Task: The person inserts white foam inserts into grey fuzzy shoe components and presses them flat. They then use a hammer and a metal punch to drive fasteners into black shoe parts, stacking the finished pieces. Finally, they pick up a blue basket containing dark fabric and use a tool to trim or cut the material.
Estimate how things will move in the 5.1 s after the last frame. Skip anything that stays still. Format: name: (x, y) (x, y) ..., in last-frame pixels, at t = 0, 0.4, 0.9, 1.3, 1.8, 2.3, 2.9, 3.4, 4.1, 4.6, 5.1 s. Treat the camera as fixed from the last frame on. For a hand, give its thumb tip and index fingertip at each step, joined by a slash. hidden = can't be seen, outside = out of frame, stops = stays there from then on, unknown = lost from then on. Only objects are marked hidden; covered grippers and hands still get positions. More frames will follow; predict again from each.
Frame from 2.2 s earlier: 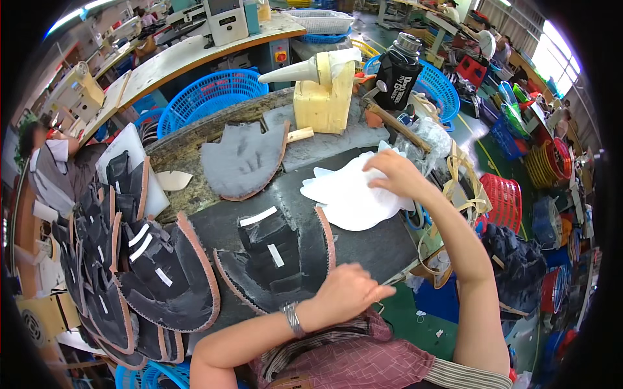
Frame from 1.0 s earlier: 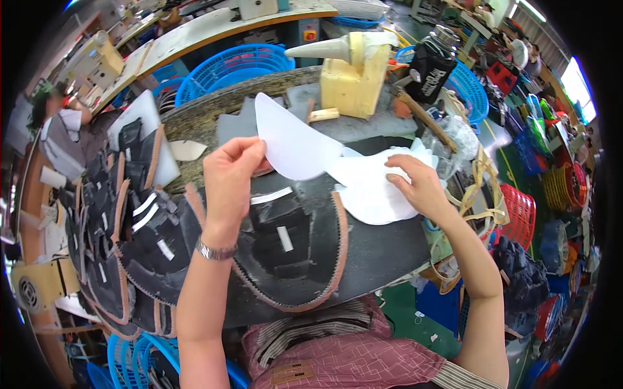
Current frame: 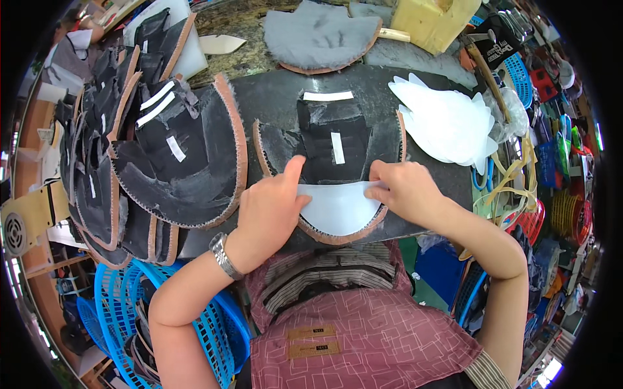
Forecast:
black shoe upper with grey fur lining: (334, 163) (336, 157) (341, 197) (347, 193) (335, 225) (337, 226) (336, 212) (331, 203) (333, 198) (337, 205) (337, 198)
white crescent foam insert: (338, 207) (336, 207) (335, 247) (329, 252) hidden hidden hidden hidden (327, 246) hidden hidden
left hand: (302, 196)/(297, 154) (312, 119)/(288, 88) (297, 162)/(299, 130) (317, 195)/(326, 180) (306, 170)/(316, 150) (288, 172)/(315, 157) (319, 137)/(339, 137) (338, 186)/(339, 139) (342, 163)/(332, 142) (342, 195)/(334, 150) (330, 207)/(332, 169)
right hand: (375, 189)/(378, 177) (353, 114)/(370, 116) (392, 132)/(381, 133) (370, 181)/(354, 167) (359, 169)/(351, 155) (385, 196)/(361, 163) (386, 233)/(370, 210) (374, 248)/(345, 232) (388, 220)/(371, 199) (390, 232)/(361, 223) (368, 256)/(349, 232)

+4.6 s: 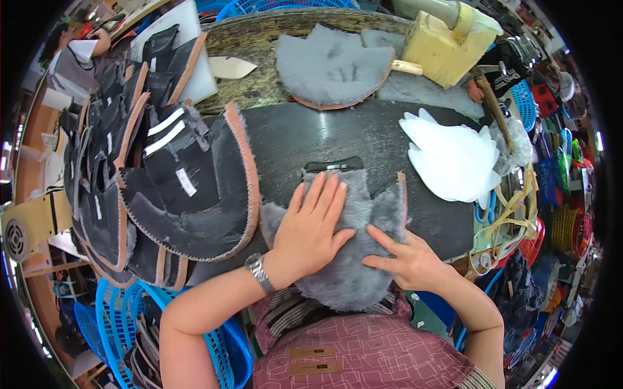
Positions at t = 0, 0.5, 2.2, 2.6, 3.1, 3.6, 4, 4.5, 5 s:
black shoe upper with grey fur lining: (343, 238) (344, 232) (322, 74) stops
black shoe upper with grey fur lining: (190, 187) (190, 187) (190, 187) (190, 187) (190, 187) (190, 187) (190, 187) (353, 249) (358, 243)
white crescent foam insert: hidden hidden hidden hidden (382, 219) (348, 271) (345, 272) (347, 289) (350, 293)
left hand: (350, 232)/(343, 189) (338, 246)/(342, 210) (440, 153)/(436, 141) (445, 138)/(442, 136) (357, 237)/(358, 196) (314, 267)/(312, 222) (314, 206)/(299, 163) (335, 222)/(329, 176) (341, 269)/(359, 241)
right hand: (393, 266)/(366, 258) (371, 288)/(355, 267) (464, 165)/(462, 158) (463, 167)/(461, 156) (428, 215)/(417, 204) (383, 259)/(386, 255) (379, 200)/(395, 194) (376, 202)/(380, 201) (401, 260)/(390, 240)

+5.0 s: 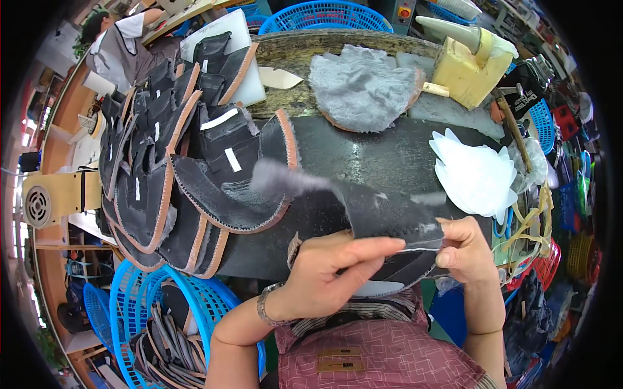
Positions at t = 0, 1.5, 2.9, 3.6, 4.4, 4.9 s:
black shoe upper with grey fur lining: (389, 238) (363, 252) (365, 249) (359, 248) (353, 244) (348, 240)
white crescent foam insert: (378, 288) hidden (329, 276) hidden hidden hidden
left hand: (376, 257)/(393, 231) (348, 207)/(358, 191) (361, 198)/(368, 197) (374, 239)/(378, 197) (336, 195)/(340, 182) (334, 191)/(345, 183)
right hand: (427, 254)/(417, 237) (393, 214)/(389, 201) (409, 286)/(383, 263) (389, 284)/(372, 267) (356, 196)/(357, 182) (363, 189)/(363, 180)

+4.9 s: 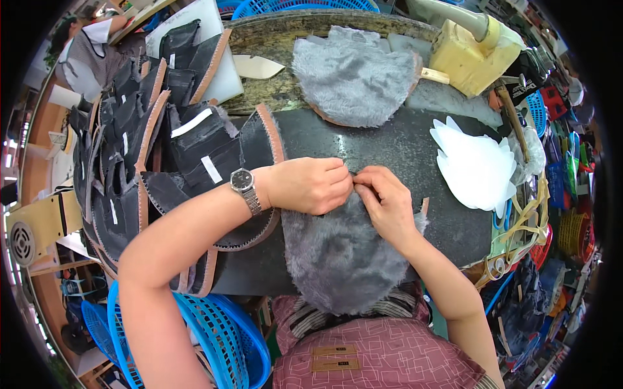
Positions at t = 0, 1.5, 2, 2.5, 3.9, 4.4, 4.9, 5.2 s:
black shoe upper with grey fur lining: (346, 243) (357, 75) stops
black shoe upper with grey fur lining: (212, 167) (246, 185) (377, 234) (377, 234) (369, 219) (388, 249) (369, 246) (354, 253)
white crescent foam insert: hidden hidden hidden hidden (358, 265) (381, 289) (364, 297) hidden
left hand: (329, 194)/(340, 184) (190, 168)/(190, 143) (409, 179)/(424, 151) (450, 183)/(451, 169) (361, 181)/(343, 144) (370, 261)/(391, 242) (342, 207)/(345, 185) (336, 207)/(348, 189)
right hand: (360, 189)/(360, 180) (478, 153)/(477, 133) (484, 155)/(488, 135) (480, 151)/(482, 139) (400, 189)/(416, 189) (422, 218)/(415, 211) (397, 209)/(389, 190) (387, 215)/(382, 199)

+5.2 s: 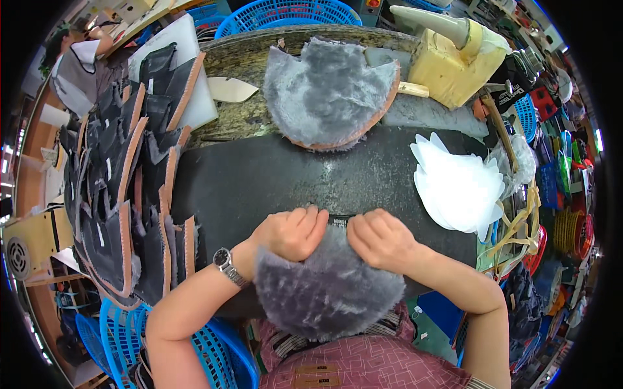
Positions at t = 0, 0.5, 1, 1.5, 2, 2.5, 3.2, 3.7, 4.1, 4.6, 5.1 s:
left hand: (309, 232)/(320, 214) (292, 229)/(320, 215) (328, 237)/(330, 231) (346, 240)/(331, 235) (348, 296)/(353, 252) (342, 328)/(365, 286) (301, 239)/(314, 228) (297, 246)/(315, 233) (308, 236)/(327, 216) (288, 240)/(293, 233) (296, 291)/(308, 268)
right hand: (362, 239)/(357, 223) (380, 266)/(364, 232) (382, 302)/(364, 297) (380, 321)/(348, 316) (383, 311)/(361, 301) (394, 274)/(389, 234) (339, 234)/(337, 225) (333, 244)/(333, 231) (330, 244)/(335, 237) (330, 255)/(321, 232) (341, 306)/(326, 284)

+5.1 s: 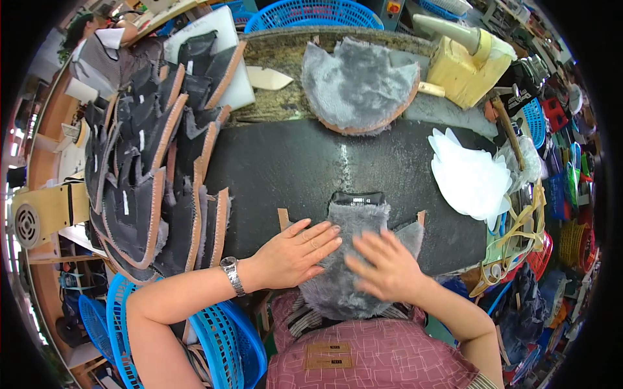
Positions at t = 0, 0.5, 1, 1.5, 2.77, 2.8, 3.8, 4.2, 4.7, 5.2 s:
black shoe upper with grey fur lining: (352, 258) (365, 267) (372, 79) hidden hidden hidden hidden hidden hidden hidden
stack of fur-lined shoe uppers: (360, 93) (360, 93) (370, 88) (179, 21) (225, 56) (231, 57) (225, 112) (225, 112) (224, 52) (225, 80)
white plastic cutting board: (212, 60) (212, 60) (212, 60) hidden (333, 190) (331, 192) (338, 190) stops
wooden-handled hammer: (507, 126) (507, 126) (507, 126) (507, 126) (507, 126) (507, 126) (539, 106) (424, 155) (371, 182) (371, 182)
black leather shoe upper with tan trim: hidden hidden hidden hidden hidden hidden (215, 67) (323, 233) (310, 229) (310, 229)
thin metal punch: hidden hidden hidden hidden hidden hidden hidden hidden (253, 120) (313, 110)
left hand: (321, 266)/(335, 244) (354, 225)/(364, 191) (338, 78)/(334, 81) (188, 49)/(176, 34) (220, 94)/(203, 67) (228, 98)/(205, 72) (180, 102)/(180, 101) (292, 202)/(312, 164) (196, 85)/(192, 69) (260, 123)/(255, 85)
right hand: (362, 285)/(350, 261) (389, 296)/(377, 292) (376, 140)/(374, 100) (290, 75)/(290, 66) (398, 230)/(397, 213) (394, 236)/(393, 221) (525, 98)/(525, 98) (410, 164)/(420, 153) (264, 119)/(268, 113) (321, 147)/(318, 137)

